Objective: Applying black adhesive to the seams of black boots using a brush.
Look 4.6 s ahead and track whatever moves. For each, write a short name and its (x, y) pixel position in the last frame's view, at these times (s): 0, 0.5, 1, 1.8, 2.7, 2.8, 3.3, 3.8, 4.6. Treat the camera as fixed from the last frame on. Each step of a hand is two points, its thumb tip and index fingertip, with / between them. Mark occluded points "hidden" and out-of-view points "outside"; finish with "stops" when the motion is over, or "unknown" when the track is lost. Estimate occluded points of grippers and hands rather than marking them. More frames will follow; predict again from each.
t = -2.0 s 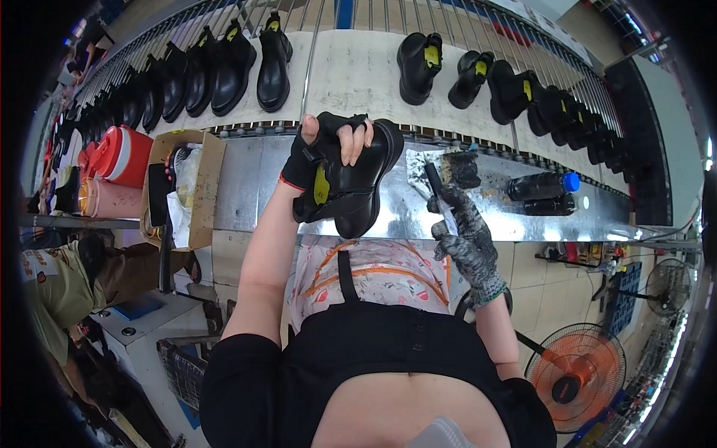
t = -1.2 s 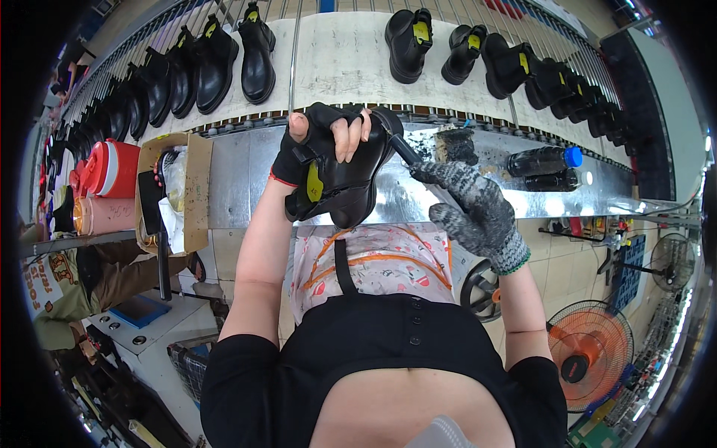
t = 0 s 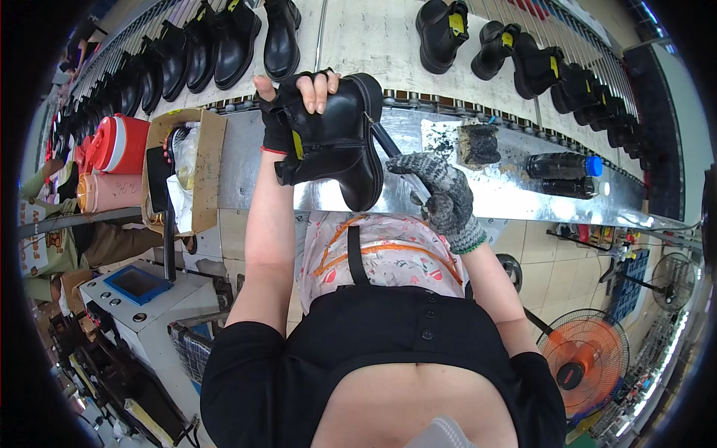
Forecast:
black ankle boot with yellow lining: (336, 140) (323, 136) (327, 133) (344, 132) (381, 172) (384, 171) (393, 181) (402, 172) (405, 148)
thin black and white brush: (397, 158) (388, 172) (408, 189) (434, 187) (440, 183) (441, 185) (443, 210) (463, 235) (463, 222)
left hand: (246, 80)/(303, 112) (230, 86)/(279, 108) (233, 76)/(282, 88) (294, 71)/(287, 71) (344, 195)/(309, 167) (352, 203)/(321, 169) (373, 216)/(374, 200) (379, 198)/(381, 187) (361, 159)/(383, 158)
right hand: (421, 190)/(398, 165) (404, 185)/(390, 176) (435, 187)/(408, 191) (486, 172)/(437, 179) (475, 177)/(439, 175) (463, 181)/(437, 180) (459, 213)/(443, 204) (476, 253)/(463, 241) (475, 251)/(469, 226)

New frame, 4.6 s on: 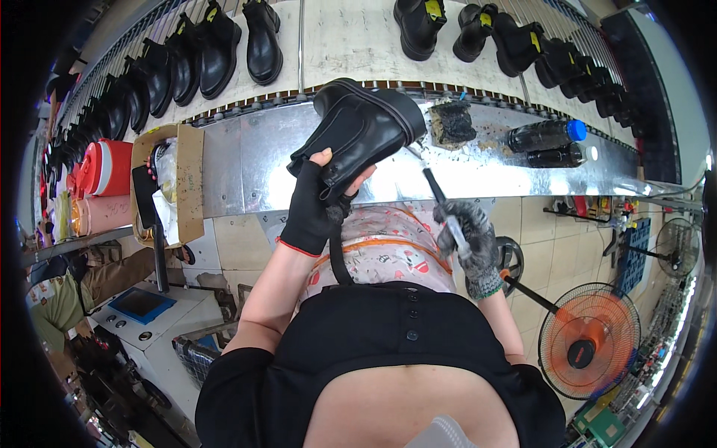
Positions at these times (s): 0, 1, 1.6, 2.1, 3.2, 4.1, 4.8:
black ankle boot with yellow lining: (358, 129) (358, 26) (368, 21) stops
thin black and white brush: (441, 202) (447, 172) (446, 176) (389, 131) stops
left hand: (326, 149)/(351, 147) (354, 15)/(344, 8) (357, 146)/(349, 120) (368, 127)/(359, 101) stops
right hand: (457, 231)/(449, 206) (436, 178)/(439, 165) (428, 187)/(430, 177) (380, 150)/(383, 142) stops

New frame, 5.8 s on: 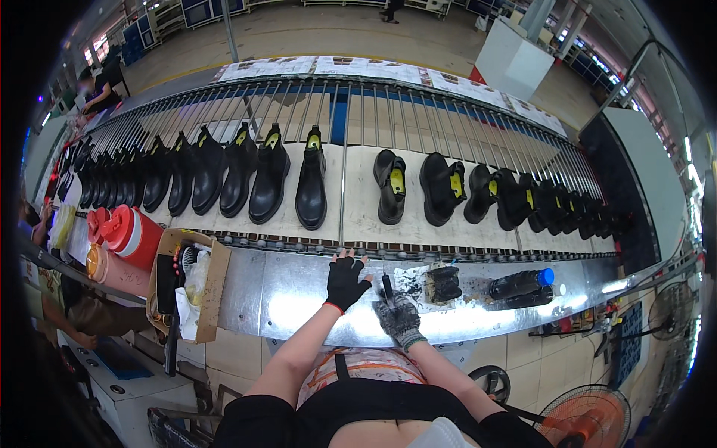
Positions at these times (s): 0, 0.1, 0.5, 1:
left hand: (370, 278)/(364, 258) (371, 278)/(364, 257) (362, 275)/(356, 268) (363, 277)/(356, 272)

